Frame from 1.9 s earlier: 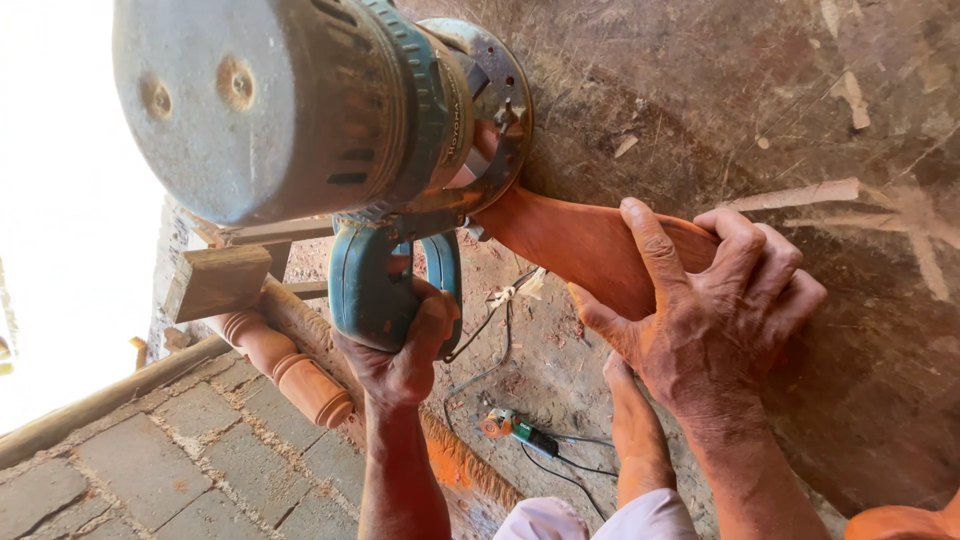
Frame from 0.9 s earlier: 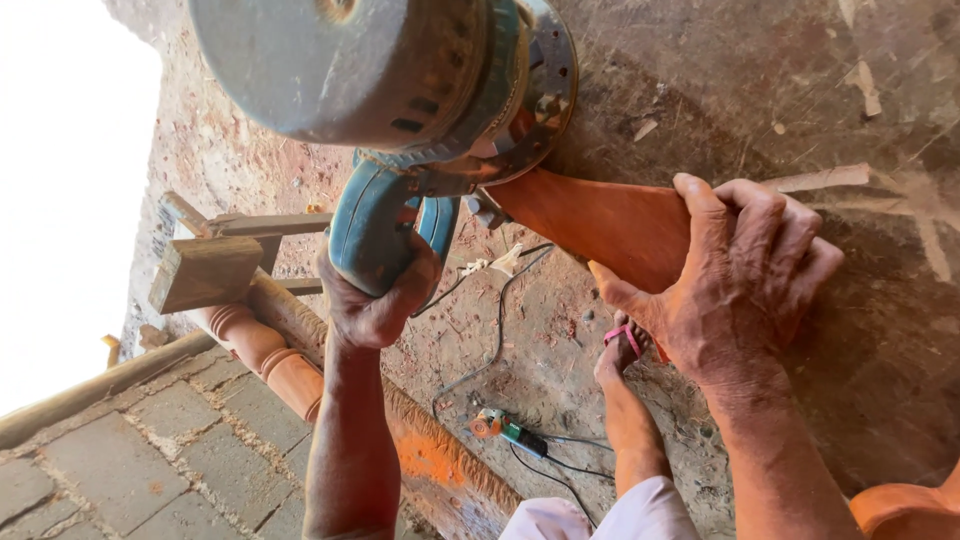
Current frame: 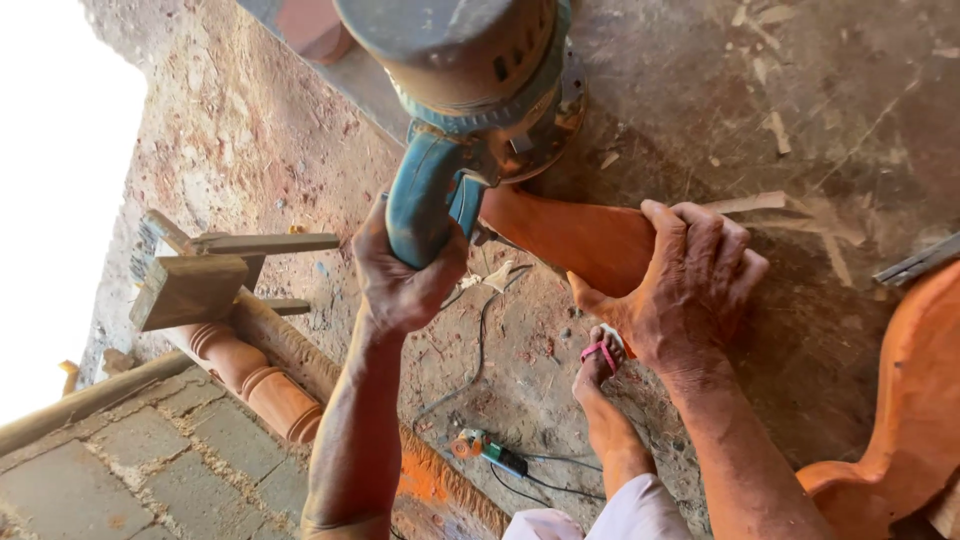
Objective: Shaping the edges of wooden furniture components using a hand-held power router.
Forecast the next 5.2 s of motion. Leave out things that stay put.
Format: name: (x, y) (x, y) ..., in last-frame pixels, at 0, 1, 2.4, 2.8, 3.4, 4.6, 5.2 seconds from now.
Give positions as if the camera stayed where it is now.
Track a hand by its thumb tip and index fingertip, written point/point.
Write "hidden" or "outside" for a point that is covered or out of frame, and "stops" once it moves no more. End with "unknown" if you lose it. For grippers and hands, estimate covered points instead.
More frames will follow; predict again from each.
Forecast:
teal hand-held power router: (465, 98) (334, 432) (435, 438) (442, 408) (448, 381) (422, 432) (414, 437)
curved orange wooden furniture leg: (585, 243) (662, 246) (572, 269) (708, 310) (865, 319) (747, 212) (737, 206)
left hand: (457, 238)/(443, 195) (362, 526)/(347, 505) (460, 491)/(450, 463) unknown
right hand: (574, 277)/(653, 202) (487, 220)/(476, 144) (535, 325)/(618, 133) (655, 397)/(741, 254) outside (951, 127)/outside (786, 305)/(802, 231)

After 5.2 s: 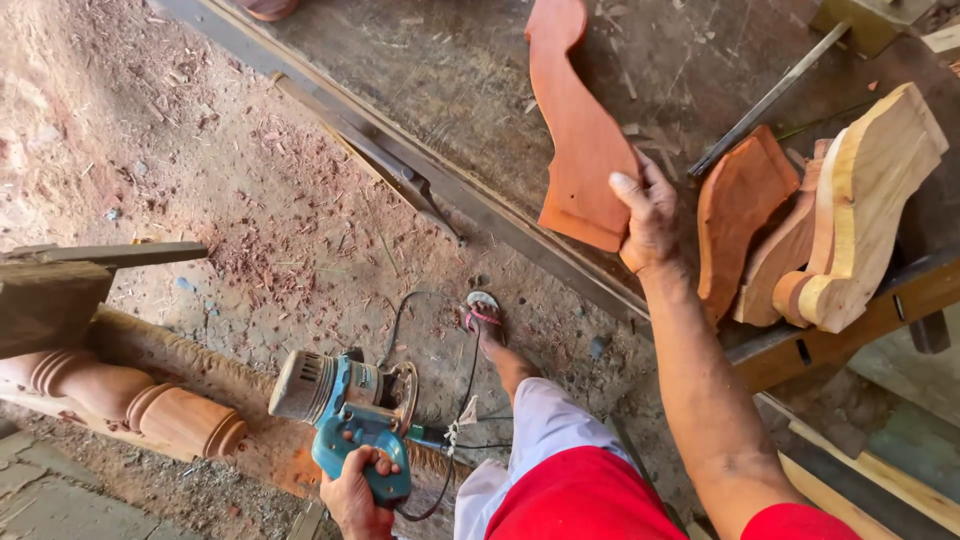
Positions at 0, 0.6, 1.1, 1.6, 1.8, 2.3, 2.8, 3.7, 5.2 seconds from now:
teal hand-held power router: (348, 408) (318, 376) (369, 218) (453, 165) (449, 151) (467, 108) (453, 99) (423, 80) (430, 90)
curved orange wooden furniture leg: (581, 138) (579, 135) (553, 144) (557, 151) (551, 143) (555, 127) (557, 137) (560, 133) (554, 127)
left hand: (364, 448)/(349, 435) (364, 447)/(337, 421) (425, 348)/(393, 315) (486, 305)/(464, 293) (488, 294)/(468, 279) (484, 229)/(464, 205) (471, 218)/(455, 175) (455, 213)/(433, 175) (460, 215)/(441, 176)
right hand: (621, 182)/(615, 149) (554, 251)/(630, 165) (528, 261)/(585, 174) (576, 215)/(610, 92) (578, 182)/(605, 45) (602, 133)/(630, 86) (601, 152)/(638, 113) (603, 167)/(636, 131) (607, 170)/(652, 135)

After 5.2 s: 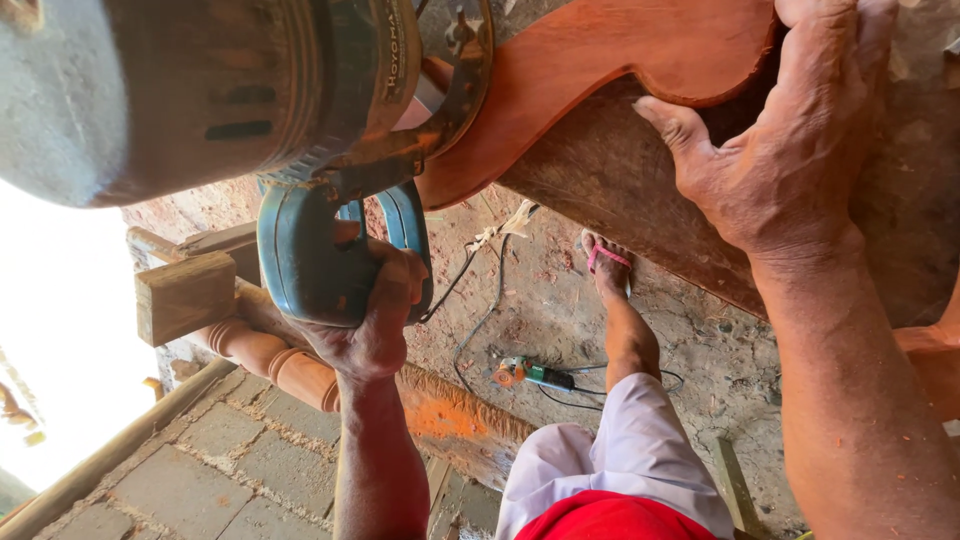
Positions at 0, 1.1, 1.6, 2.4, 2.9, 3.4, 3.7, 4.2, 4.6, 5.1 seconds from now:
teal hand-held power router: (285, 112) (340, 67) (362, 62) (393, 74) (413, 64) (413, 56) (429, 22) outside outside outside
curved orange wooden furniture leg: (540, 75) (580, 36) (590, 31) (607, 15) (632, 10) outside outside outside outside outside
left hand: (396, 267)/(344, 229) (420, 251)/(380, 186) (425, 240)/(397, 179) (426, 248)/(405, 198) (441, 254)/(421, 201) (449, 246)/(427, 192) (456, 229)/(436, 169) (451, 210)/(423, 125) (462, 193)/(432, 121) (459, 191)/(431, 107)
right hand: (674, 123)/(763, 31) (673, 86)/outside (670, 79)/outside (667, 65)/outside (643, 75)/outside (638, 60)/outside (639, 40)/outside (629, 11)/outside outside (533, 107)/outside

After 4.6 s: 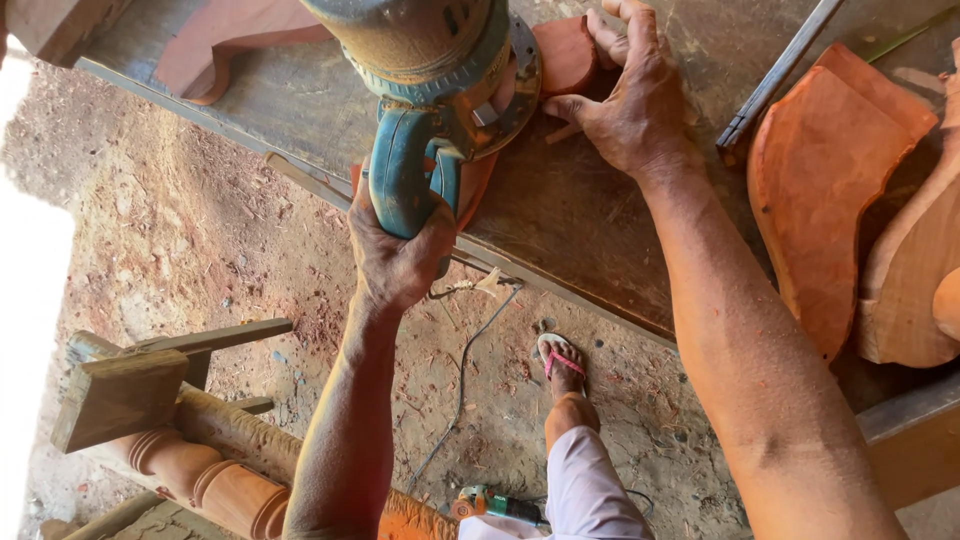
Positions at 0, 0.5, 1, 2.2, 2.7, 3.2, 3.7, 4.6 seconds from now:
teal hand-held power router: (427, 78) (426, 80) (440, 77) (472, 78) (480, 77) (494, 72) (496, 76) (475, 65)
curved orange wooden furniture leg: (552, 63) (545, 72) (484, 166) (487, 161) (494, 154) (500, 143) (502, 143) (487, 142)
left hand: (442, 213)/(427, 166) (440, 215)/(426, 160) (447, 203)/(432, 148) (454, 181)/(448, 125) (457, 171)/(457, 118) (468, 155)/(470, 101) (472, 147)/(474, 101) (454, 140)/(456, 88)
right hand: (546, 108)/(608, 10) (491, 170)/(598, 61) (470, 189)/(518, 156) (479, 192)/(506, 166) (454, 207)/(504, 155) (457, 211)/(505, 153) (447, 222)/(507, 149) (385, 225)/(386, 213)

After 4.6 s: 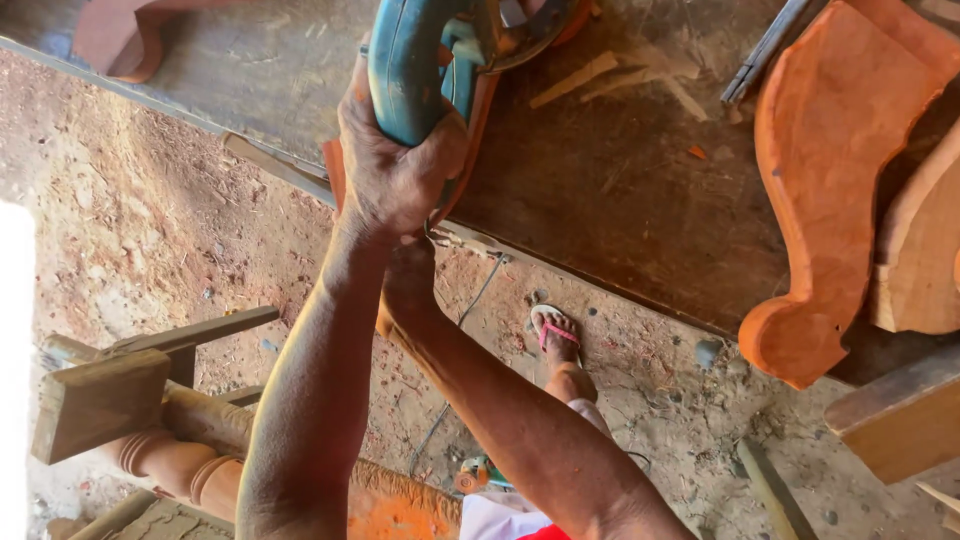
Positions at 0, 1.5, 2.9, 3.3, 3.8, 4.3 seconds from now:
teal hand-held power router: (458, 33) (467, 24) (475, 16) (473, 14) (478, 7) outside
curved orange wooden furniture leg: (475, 117) (344, 184) (338, 189) (335, 192) (341, 190) (352, 192)
left hand: (441, 126)/(437, 63) (462, 131)/(452, 67) (466, 133)/(453, 67) (465, 136)/(452, 73) (473, 131)/(458, 62) (490, 120)/(467, 49)

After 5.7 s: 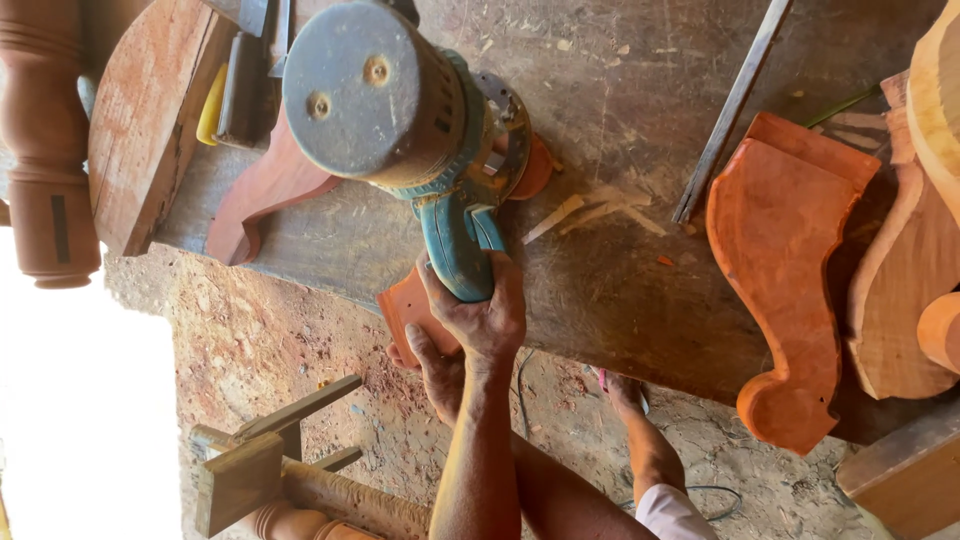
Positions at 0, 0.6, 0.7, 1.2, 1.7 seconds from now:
teal hand-held power router: (425, 143) (426, 170) (428, 171) (428, 168) (373, 180)
curved orange wooden furniture leg: (413, 300) (419, 304) (422, 305) (427, 297) (481, 230)
left hand: (494, 254)/(451, 226) (508, 278)/(480, 272) (509, 278)/(483, 273) (523, 275)/(514, 268) (466, 293)/(437, 269)
right hand: (579, 350)/(578, 356) (611, 361)/(616, 361) (614, 360)/(618, 358) (583, 350)/(582, 367) (477, 353)/(474, 363)

